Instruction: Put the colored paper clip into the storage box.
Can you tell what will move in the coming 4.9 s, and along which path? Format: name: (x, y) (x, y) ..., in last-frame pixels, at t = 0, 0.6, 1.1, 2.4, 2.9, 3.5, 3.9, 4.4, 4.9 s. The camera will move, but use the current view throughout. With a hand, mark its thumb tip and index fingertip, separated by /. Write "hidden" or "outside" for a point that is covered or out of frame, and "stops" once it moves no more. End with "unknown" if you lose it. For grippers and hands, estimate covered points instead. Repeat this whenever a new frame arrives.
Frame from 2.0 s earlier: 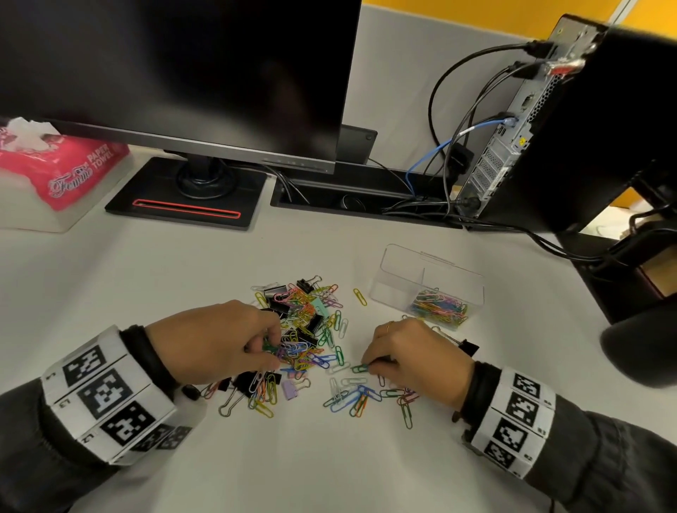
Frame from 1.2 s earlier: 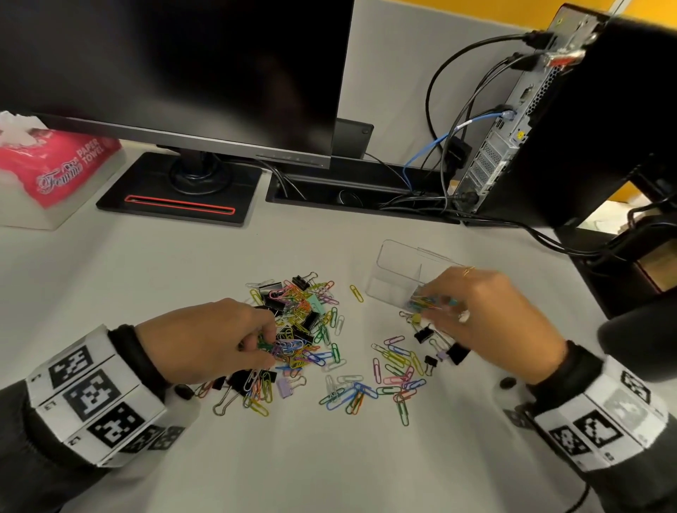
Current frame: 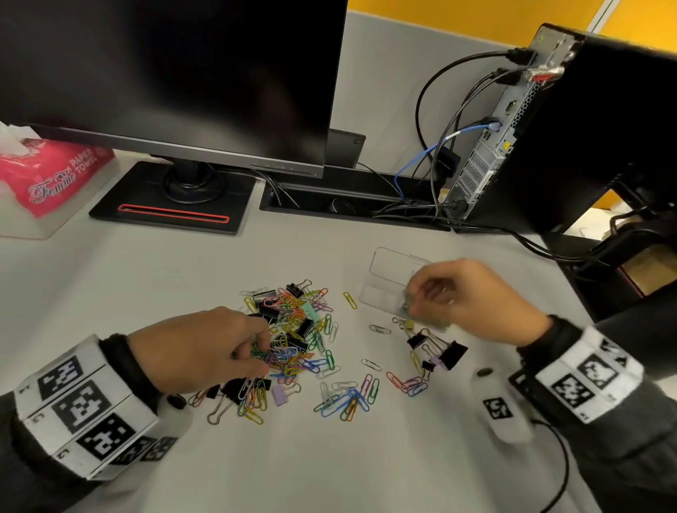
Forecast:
bunch of colored paper clips: (413, 385) (413, 385) (413, 385) (394, 381) hidden hidden hidden hidden hidden
yellow paper clip: (350, 300) (350, 300) (350, 300) (350, 300) (350, 300) (356, 317) (363, 346) hidden hidden
bunch of colored paper clips: hidden hidden hidden hidden (363, 389) (363, 389) (363, 389) (359, 391) (368, 373)
right hand: (411, 310)/(410, 302) (412, 350)/(408, 337) (403, 393)/(385, 363) (384, 388)/(387, 388) (434, 279)/(417, 261) (365, 362)/(345, 320) (375, 344)/(364, 320) (342, 425)/(331, 344) (369, 373)/(368, 372)

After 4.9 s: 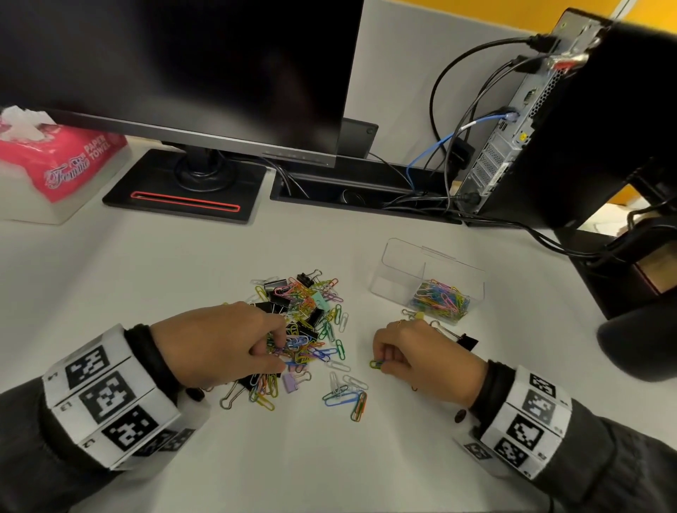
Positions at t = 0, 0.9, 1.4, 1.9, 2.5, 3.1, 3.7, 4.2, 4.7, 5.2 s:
red paper clip: hidden (410, 397) (392, 380) (380, 419) (380, 419) (380, 419) (380, 419) (380, 419) (380, 419) (380, 401)
bunch of blue and white paper clips: hidden hidden hidden (342, 396) (342, 396) (342, 396) (339, 394) (359, 357) (433, 274) hidden
left hand: (295, 357)/(292, 343) (297, 360)/(294, 347) (296, 362)/(292, 348) (298, 360)/(295, 346) (345, 427)/(349, 385) (299, 330)/(313, 290) (291, 326)/(306, 291) (291, 330)/(304, 299) (291, 334)/(304, 303) (293, 339)/(305, 309)
right hand: (379, 363)/(378, 362) (416, 369)/(440, 365) (403, 371)/(394, 373) (441, 298)/(425, 299) (370, 380)/(367, 333) (333, 381)/(325, 312) (328, 403)/(312, 334) (365, 362)/(362, 354) (448, 276)/(441, 265) (362, 423)/(343, 345)

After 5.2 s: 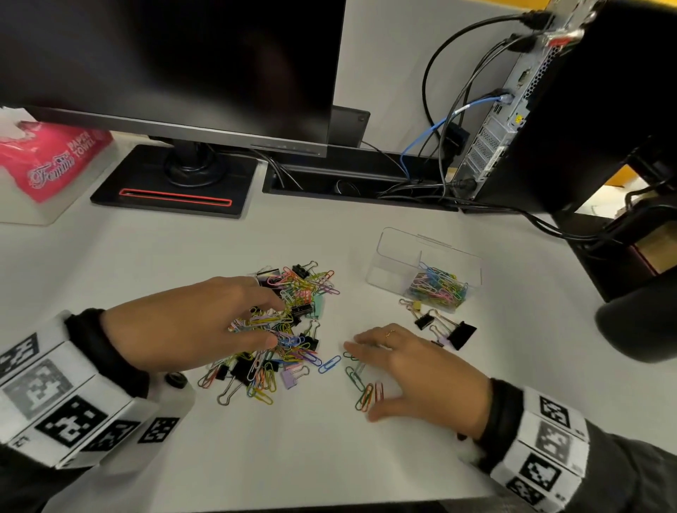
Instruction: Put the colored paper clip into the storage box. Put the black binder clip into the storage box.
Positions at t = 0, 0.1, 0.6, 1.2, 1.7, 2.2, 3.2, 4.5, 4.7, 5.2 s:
red paper clip: (379, 392) (378, 374) (375, 389) (375, 389) (359, 379) (368, 375) hidden hidden hidden hidden
bunch of yellow and orange paper clips: (365, 398) (362, 392) (363, 347) hidden hidden hidden hidden hidden hidden hidden
black binder clip: hidden hidden (301, 311) (301, 311) (301, 311) (301, 311) (301, 311) hidden hidden (358, 314)
left hand: (288, 334)/(300, 303) (287, 335)/(298, 303) (286, 337)/(300, 303) (285, 336)/(298, 302) (285, 337)/(298, 304) (285, 341)/(298, 307) (294, 346)/(303, 315) (306, 305)/(309, 292) (303, 312)/(303, 296) (369, 316)/(367, 305)
right hand: (361, 414)/(340, 337) (358, 391)/(339, 349) (373, 353)/(371, 350) (435, 278)/(430, 261) (361, 375)/(356, 368) (369, 369)/(373, 370) (392, 387)/(389, 377) (435, 293)/(433, 230) (439, 291)/(434, 234) (437, 287)/(433, 232)

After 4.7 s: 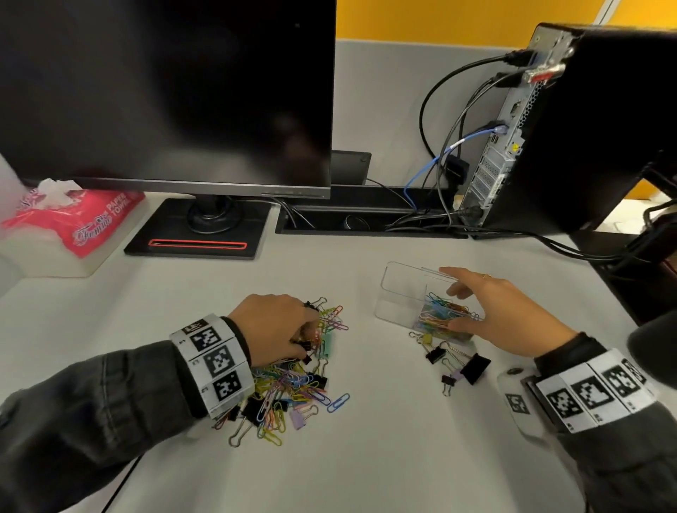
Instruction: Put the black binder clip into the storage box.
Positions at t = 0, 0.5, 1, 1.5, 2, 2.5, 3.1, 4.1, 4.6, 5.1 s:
black binder clip: hidden (366, 350) (423, 381) (423, 381) (423, 381) (423, 381) hidden hidden hidden hidden
mint green binder clip: (326, 343) (326, 340) (326, 337) (343, 341) (348, 330) (398, 359) hidden hidden hidden (394, 355)
large black binder clip: hidden hidden hidden hidden hidden (281, 313) (280, 313) (237, 292) (242, 300) (269, 313)
black binder clip: (309, 308) (309, 308) (309, 308) (309, 308) (309, 308) (309, 308) (309, 308) (300, 326) (294, 336) (357, 319)
left hand: (311, 350)/(312, 333) (374, 352)/(372, 340) (330, 351)/(329, 320) (320, 339)/(311, 332) (361, 344)/(361, 309) (397, 360)/(418, 342) (281, 316)/(284, 308) (247, 293)/(265, 288) (266, 303)/(263, 311) (284, 319)/(302, 316)
right hand: (448, 322)/(438, 266) (445, 319)/(437, 264) (443, 317)/(436, 263) (443, 318)/(438, 263) (443, 317)/(438, 263) (442, 317)/(438, 262) (343, 313)/(322, 271) (279, 326)/(283, 313) (285, 357)/(289, 327) (339, 331)/(341, 334)

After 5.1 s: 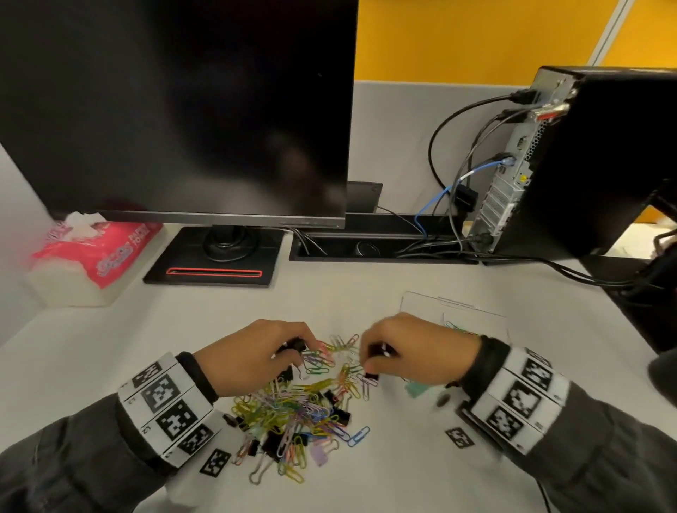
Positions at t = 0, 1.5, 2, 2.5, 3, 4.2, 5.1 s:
small black binder clip: hidden (338, 411) (357, 377) hidden hidden hidden hidden
small black binder clip: hidden hidden (326, 397) (326, 397) (329, 393) (333, 367) (376, 389)
left hand: (305, 351)/(323, 348) (284, 462)/(282, 424) (282, 452)/(293, 411) (270, 454)/(275, 427) (274, 445)/(274, 429) (270, 424)/(281, 416) (334, 382)/(340, 359)
right hand: (360, 363)/(361, 366) (342, 413)/(329, 394) (364, 379)/(344, 379) (358, 387)/(341, 382) (332, 394)/(323, 391) (329, 355)/(325, 365) (392, 389)/(381, 384)

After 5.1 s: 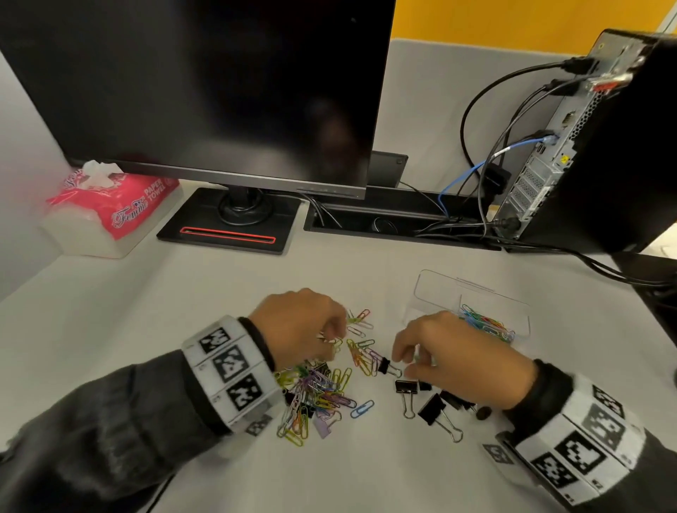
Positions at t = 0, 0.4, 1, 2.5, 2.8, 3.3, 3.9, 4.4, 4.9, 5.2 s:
small black binder clip: hidden hidden hidden (285, 392) (304, 358) hidden hidden hidden hidden hidden
black binder clip: (287, 337) (287, 337) (287, 337) (287, 337) (287, 337) (287, 337) (281, 332) (304, 321) (276, 311) (233, 303)
left hand: (341, 352)/(349, 330) (295, 390)/(310, 358) (289, 409)/(288, 380) (292, 394)/(301, 379) (307, 360)/(317, 359) (262, 411)/(259, 384) (241, 395)/(260, 383) (238, 385)/(258, 380) (294, 318)/(290, 309) (243, 300)/(238, 300)
right hand: (400, 366)/(389, 359) (312, 371)/(326, 354) (312, 378)/(319, 364) (396, 353)/(391, 327) (318, 382)/(317, 363) (427, 355)/(437, 371) (289, 341)/(291, 325) (310, 327)/(315, 313) (291, 320)/(301, 302) (319, 315)/(322, 278)

